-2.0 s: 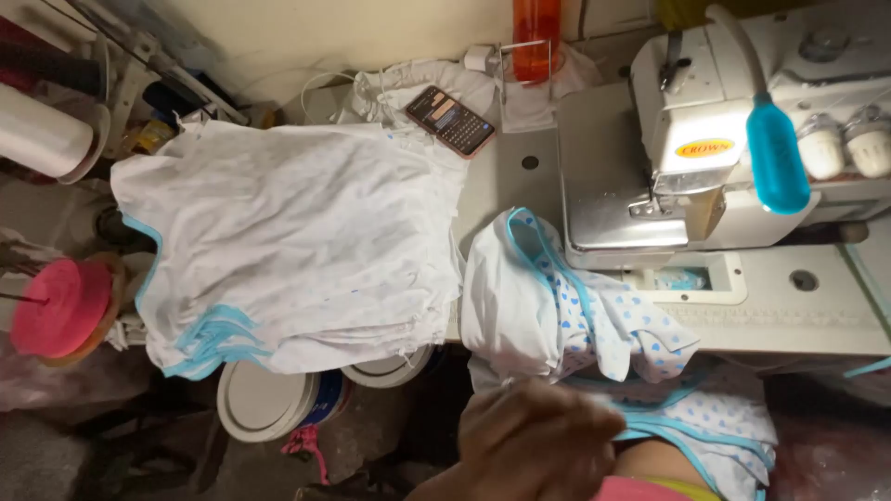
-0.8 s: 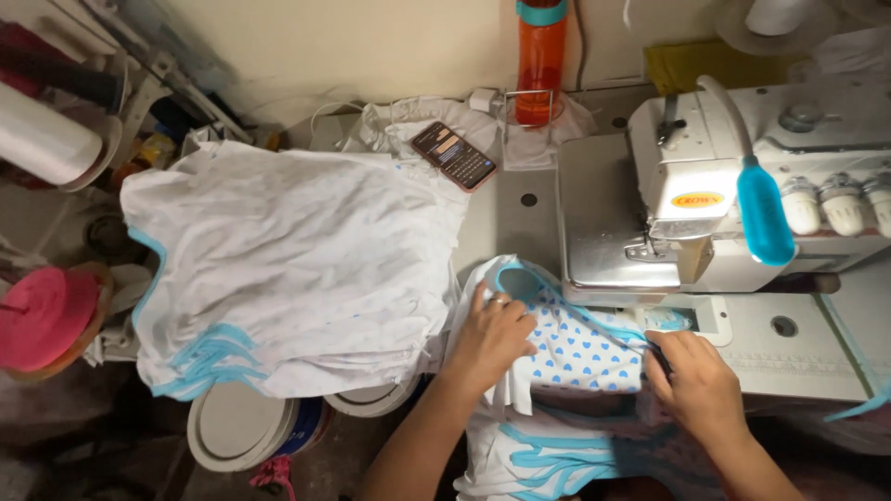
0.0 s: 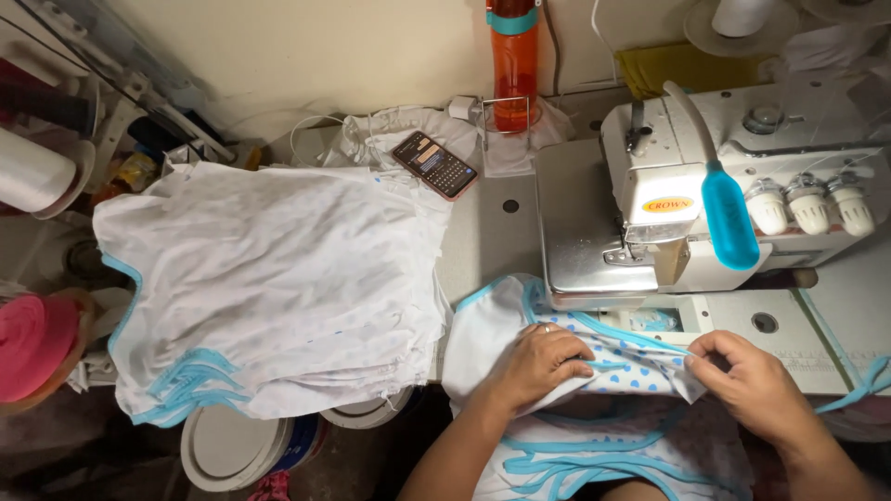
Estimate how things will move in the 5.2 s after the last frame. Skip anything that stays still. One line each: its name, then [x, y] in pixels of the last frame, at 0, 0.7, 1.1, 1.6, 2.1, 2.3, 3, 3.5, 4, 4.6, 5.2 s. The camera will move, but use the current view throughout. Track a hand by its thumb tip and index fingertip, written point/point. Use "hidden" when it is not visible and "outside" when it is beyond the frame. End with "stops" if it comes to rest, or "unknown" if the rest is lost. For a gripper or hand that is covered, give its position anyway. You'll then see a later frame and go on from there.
white baby vest with blue hearts and turquoise trim: [585, 355] [583, 355] [555, 352] [565, 366] [544, 383] [541, 383] [554, 394] [525, 341] [512, 311] [558, 305] [560, 291]
left hand: [591, 372]/[587, 363] [564, 372]/[560, 366] [638, 378]/[640, 374] [653, 435]/[647, 428] [642, 380]/[630, 379] [641, 379]/[632, 379] [626, 407]/[623, 410] [617, 272]/[604, 271] [630, 272]/[623, 280] [617, 239]/[618, 236] [596, 208]/[613, 208]
right hand: [691, 361]/[692, 369] [710, 342]/[718, 361] [696, 343]/[686, 366] [632, 360]/[636, 367] [651, 384]/[646, 368] [654, 387]/[642, 373] [692, 439]/[675, 430] [595, 338]/[582, 327] [633, 330]/[622, 315] [641, 305]/[636, 284] [626, 310]/[638, 283]

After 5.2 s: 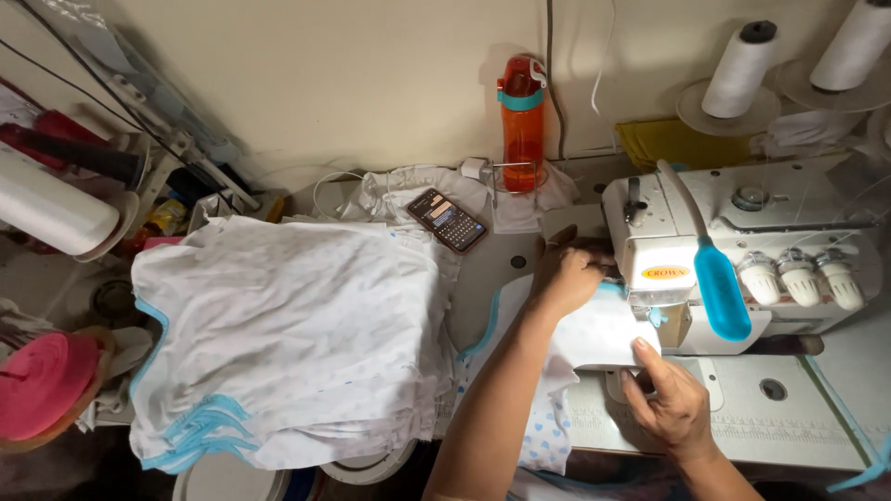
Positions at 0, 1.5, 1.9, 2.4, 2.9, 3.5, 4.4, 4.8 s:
white baby vest with blue hearts and turquoise trim: [564, 348] [544, 359] [652, 448] [704, 419] [567, 463] [603, 403] [587, 432] [561, 450]
left hand: [598, 269]/[614, 269] [548, 303]/[536, 273] [690, 417]/[678, 406] [607, 445]/[602, 449] [579, 420]/[568, 373] [625, 381]/[616, 365] [641, 405]/[635, 401] [621, 415]/[633, 424]
right hand: [629, 371]/[640, 344] [721, 393]/[716, 376] [756, 385]/[733, 369] [765, 367]/[767, 356] [622, 460]/[615, 454] [660, 360]/[654, 352] [658, 434]/[662, 411] [640, 436]/[630, 414]

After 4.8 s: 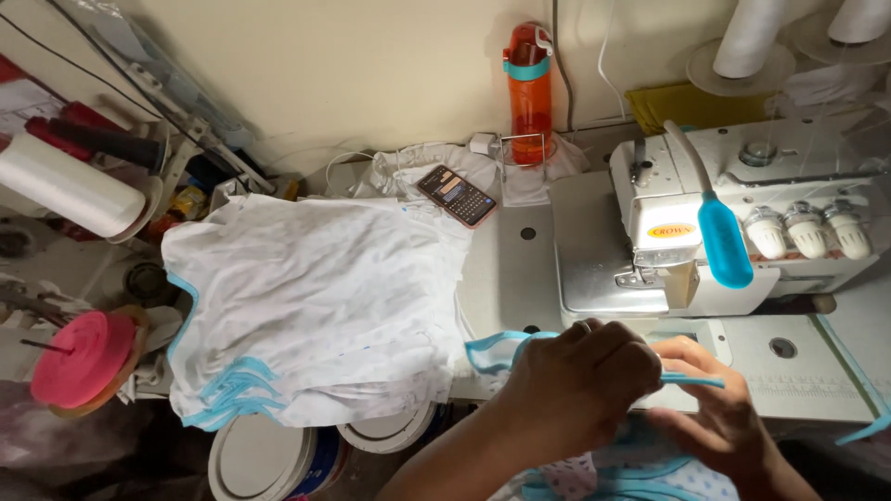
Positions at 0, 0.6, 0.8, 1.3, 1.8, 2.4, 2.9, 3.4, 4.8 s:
white baby vest with blue hearts and turquoise trim: [571, 411] [578, 365] [580, 363] [585, 362] [588, 360] [604, 341] [599, 328] [594, 322] [591, 323]
left hand: [628, 373]/[639, 380] [636, 309]/[630, 305] [636, 311]/[635, 300] [633, 307]/[624, 298] [639, 303]/[626, 283] [641, 272]/[627, 278] [626, 237]/[608, 190] [633, 238]/[633, 226] [627, 243]/[618, 197]
right hand: [648, 397]/[639, 376] [655, 436]/[656, 438] [637, 378]/[644, 363] [633, 350]/[637, 367] [637, 353]/[636, 364] [661, 352]/[651, 347] [651, 353]/[644, 350] [649, 353]/[641, 338] [650, 352]/[645, 339]

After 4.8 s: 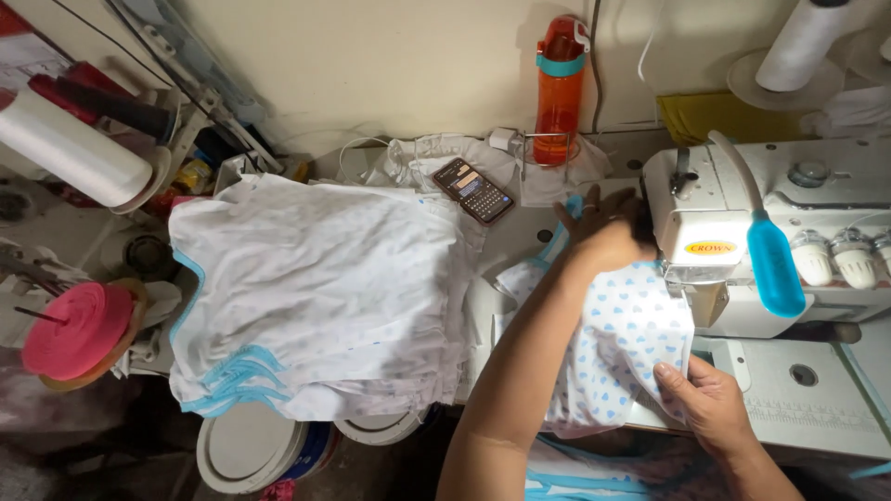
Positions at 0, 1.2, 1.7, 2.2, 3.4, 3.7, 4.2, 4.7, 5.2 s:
white baby vest with blue hearts and turquoise trim: [606, 334] [608, 331] [602, 332] [610, 331] [586, 300] [598, 292] [588, 317] stops
left hand: [650, 255]/[644, 207] [652, 251]/[660, 239] [656, 265]/[656, 258] [659, 250]/[638, 189] [659, 349]/[656, 357] [637, 336]/[641, 324] [660, 398]/[651, 393] [637, 400]/[636, 401] [663, 386]/[645, 386]
right hand: [660, 369]/[655, 354] [662, 367]/[657, 354] [660, 366]/[655, 355] [661, 368]/[655, 362] [677, 355]/[664, 343] [783, 344]/[779, 348] [712, 364]/[748, 340] [812, 363]/[833, 358] [670, 366]/[688, 333]

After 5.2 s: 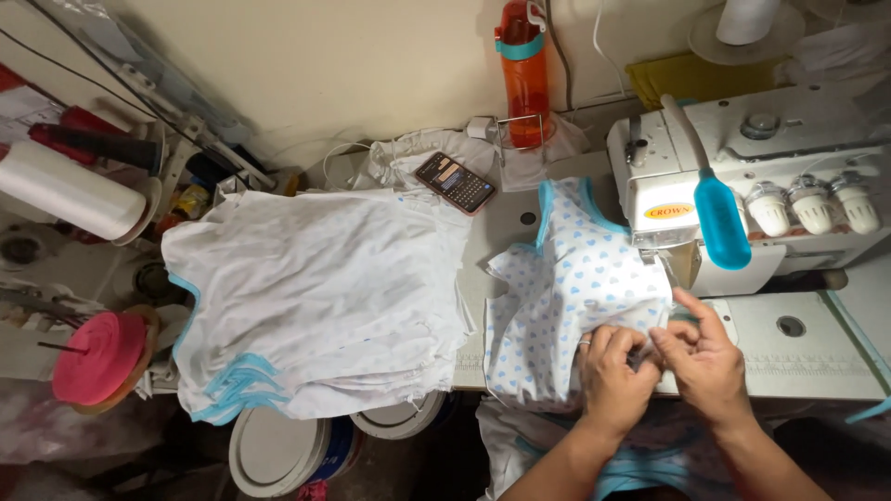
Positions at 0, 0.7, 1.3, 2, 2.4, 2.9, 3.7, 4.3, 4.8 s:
white baby vest with blue hearts and turquoise trim: [582, 292] [575, 290] [582, 294] [587, 291] [595, 291] [586, 291] [589, 285] [563, 254] [648, 363]
left hand: [657, 351]/[639, 353] [594, 359]/[585, 359] [592, 325]/[594, 322] [546, 293]/[551, 301] [573, 298]/[571, 306] [598, 358]/[603, 359] [606, 280]/[609, 252] [532, 224]/[522, 203] [632, 350]/[620, 322]
right hand: [664, 330]/[680, 296] [655, 347]/[660, 349] [662, 330]/[643, 315] [672, 373]/[689, 322] [710, 380]/[713, 360] [672, 402]/[666, 377] [659, 375]/[653, 355] [640, 345]/[649, 302] [734, 360]/[768, 301]

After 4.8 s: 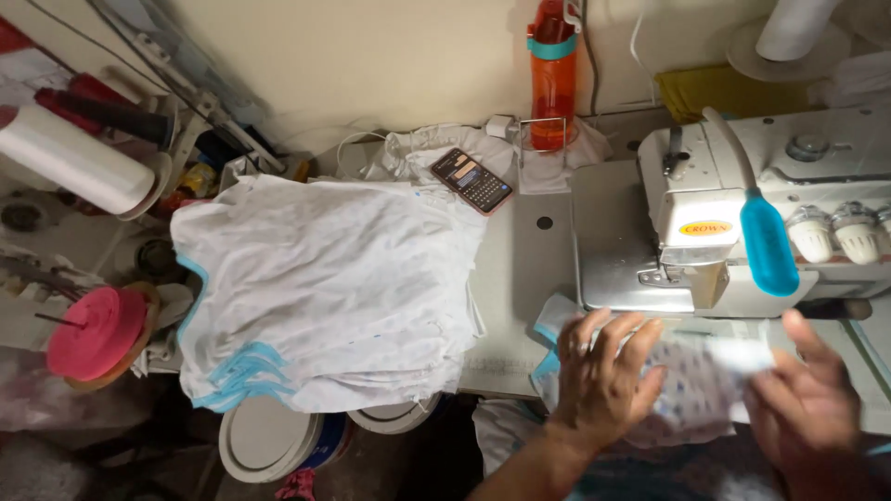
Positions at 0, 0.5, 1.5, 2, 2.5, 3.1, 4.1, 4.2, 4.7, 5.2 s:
white baby vest with blue hearts and turquoise trim: [668, 383] [479, 260] [314, 283] stops
white baby vest with blue hearts and turquoise trim: hidden [560, 486] [629, 470] [649, 485] [635, 488] [570, 469] [509, 364] [505, 362] [523, 364] [549, 361]
left hand: [663, 371]/[650, 340] [298, 261]/[294, 258] [603, 443]/[608, 426] [609, 455]/[612, 435] [554, 461]/[530, 472] [590, 447]/[627, 493] [551, 389]/[535, 382] [520, 389]/[512, 388] [556, 374]/[567, 362] [567, 390]/[570, 377]
right hand: [759, 386]/[799, 329] [634, 239]/[638, 233] [712, 494]/[711, 479] [730, 464]/[731, 457] [746, 475]/[737, 482] [650, 473]/[656, 447] [585, 378]/[576, 382] [595, 377]/[586, 377] [595, 390]/[591, 378] [667, 358]/[646, 354]

